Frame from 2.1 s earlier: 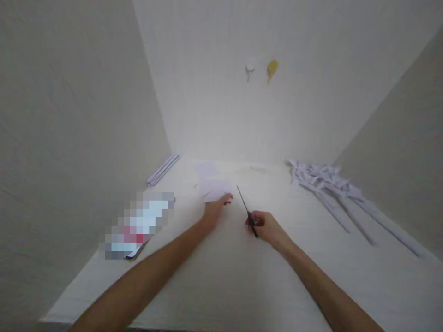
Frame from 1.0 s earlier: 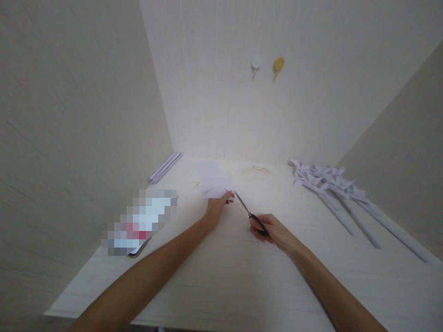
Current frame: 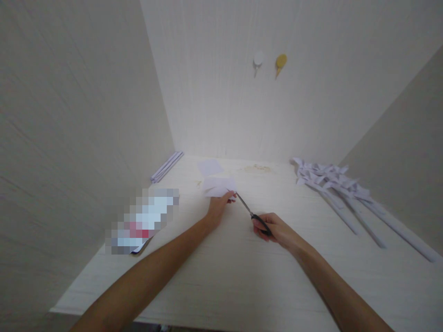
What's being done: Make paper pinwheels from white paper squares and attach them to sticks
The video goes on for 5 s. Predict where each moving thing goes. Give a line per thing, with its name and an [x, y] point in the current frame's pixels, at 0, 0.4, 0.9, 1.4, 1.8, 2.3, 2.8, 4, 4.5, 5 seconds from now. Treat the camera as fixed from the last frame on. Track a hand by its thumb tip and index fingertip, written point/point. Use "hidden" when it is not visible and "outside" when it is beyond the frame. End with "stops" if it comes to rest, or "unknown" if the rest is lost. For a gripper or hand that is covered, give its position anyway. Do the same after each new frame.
white paper square: [219, 187] [220, 187] [220, 187] [220, 187] [220, 187] [219, 188] [218, 187] [217, 187] [233, 192] [237, 193]
black-handled scissors: [252, 215] [252, 216] [252, 215] [253, 216] [252, 216] [251, 216] [250, 216] [250, 217] [272, 200] [274, 204]
left hand: [233, 191]/[234, 195] [233, 191]/[234, 194] [234, 192]/[235, 194] [234, 191]/[234, 194] [233, 191]/[234, 194] [233, 192]/[234, 196] [232, 191]/[234, 196] [231, 191]/[233, 195] [246, 201]/[246, 208] [251, 207]/[250, 214]
right hand: [251, 219]/[259, 235] [252, 219]/[258, 235] [252, 219]/[259, 235] [252, 219]/[259, 235] [251, 219]/[258, 235] [250, 220]/[256, 234] [248, 220]/[256, 235] [247, 222]/[258, 234] [253, 209]/[259, 209] [254, 211]/[260, 209]

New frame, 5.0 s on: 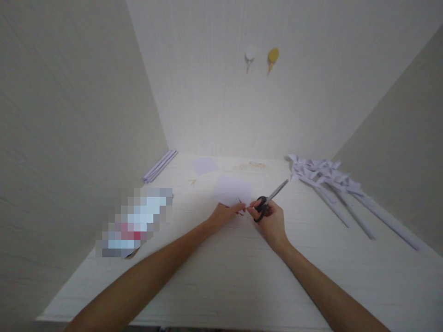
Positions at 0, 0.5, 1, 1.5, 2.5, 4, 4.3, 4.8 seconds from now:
left hand: [246, 204]/[245, 211] [245, 203]/[245, 210] [246, 203]/[245, 210] [245, 203]/[246, 210] [243, 202]/[244, 211] [243, 200]/[241, 203] stops

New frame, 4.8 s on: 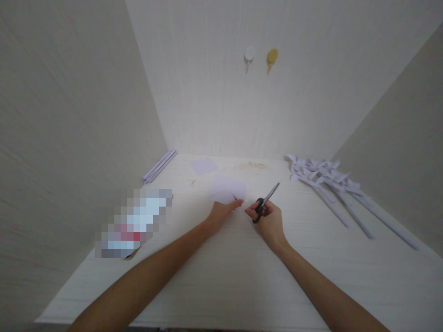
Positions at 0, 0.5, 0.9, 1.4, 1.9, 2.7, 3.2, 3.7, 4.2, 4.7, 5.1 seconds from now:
white paper square: [228, 189] [229, 191] [230, 191] [229, 191] [232, 190] [243, 190] [234, 186] stops
black-handled scissors: [264, 202] [262, 204] [262, 206] [262, 205] [266, 200] [284, 197] [260, 202] [263, 200] stops
right hand: [245, 209]/[253, 208] [243, 213]/[252, 211] [243, 214]/[252, 212] [243, 213]/[251, 210] [248, 207]/[254, 208] [264, 198]/[269, 201] [243, 210]/[250, 210] [246, 208]/[252, 208] [243, 213]/[251, 210] [244, 210]/[253, 208] [245, 209]/[252, 208]

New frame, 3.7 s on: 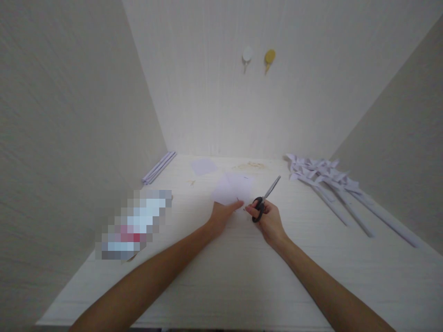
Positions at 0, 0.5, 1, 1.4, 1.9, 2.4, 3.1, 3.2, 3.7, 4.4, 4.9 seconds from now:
white paper square: [233, 190] [233, 189] [235, 188] [234, 189] [235, 190] [235, 191] [221, 185] [216, 182] stops
black-handled scissors: [263, 200] [263, 203] [264, 202] [265, 202] [264, 202] [266, 201] [254, 199] [252, 203] [247, 213] stops
left hand: [244, 201]/[241, 197] [244, 200]/[240, 196] [245, 202]/[242, 198] [245, 202]/[241, 198] [246, 202]/[242, 198] [245, 202]/[243, 199] [234, 193]/[235, 196] [230, 190]/[232, 192] [227, 188]/[228, 188] stops
right hand: [246, 208]/[252, 208] [243, 213]/[251, 209] [244, 210]/[253, 208] [245, 209]/[252, 208] [246, 208]/[253, 208] [247, 207]/[254, 208] [244, 210]/[247, 211] [245, 211]/[247, 216] [243, 218]/[256, 233] stops

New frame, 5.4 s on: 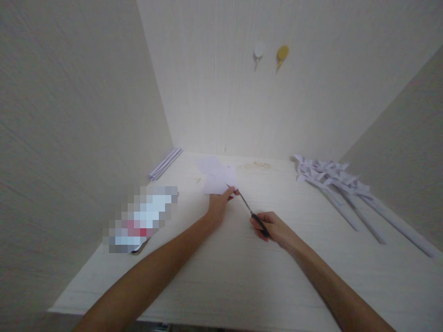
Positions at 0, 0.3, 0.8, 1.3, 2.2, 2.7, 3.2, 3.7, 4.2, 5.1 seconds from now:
white paper square: [221, 181] [220, 181] [219, 182] [218, 182] [239, 191] stops
black-handled scissors: [253, 214] [252, 214] [250, 214] [250, 214] [274, 201] [274, 201] [274, 201] [272, 202] [274, 201] [274, 206]
left hand: [234, 187]/[234, 189] [233, 187]/[233, 188] [233, 188]/[232, 189] [232, 187]/[230, 187] [251, 202]/[251, 197] stops
right hand: [249, 218]/[259, 233] [248, 218]/[259, 231] [245, 219]/[256, 231] [245, 221]/[257, 234] [255, 206]/[261, 206] stops

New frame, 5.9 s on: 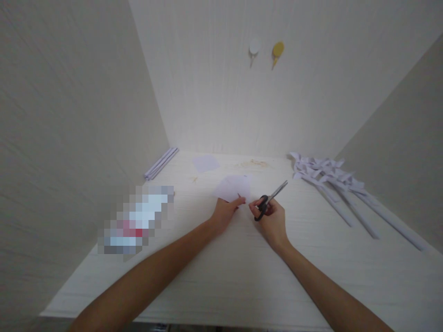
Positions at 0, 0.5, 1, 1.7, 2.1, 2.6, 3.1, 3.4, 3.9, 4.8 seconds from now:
white paper square: [233, 188] [238, 188] [245, 186] [242, 187] [239, 189] [232, 184] [236, 184] [239, 185] [239, 185] [239, 189]
black-handled scissors: [268, 200] [268, 199] [278, 195] [271, 197] [268, 197] [265, 200] [267, 199] stops
left hand: [246, 199]/[244, 195] [249, 202]/[249, 195] [234, 189]/[235, 191] [244, 197]/[244, 198] [249, 201]/[246, 193] [243, 196]/[238, 192] [246, 197]/[241, 190] [248, 201]/[245, 192] [247, 200]/[245, 195] [247, 199]/[247, 196]
right hand: [249, 205]/[256, 204] [250, 205]/[257, 204] [260, 199]/[266, 201] [252, 202]/[259, 204] [250, 204]/[258, 204] [245, 211]/[254, 206] [246, 209]/[255, 206] stops

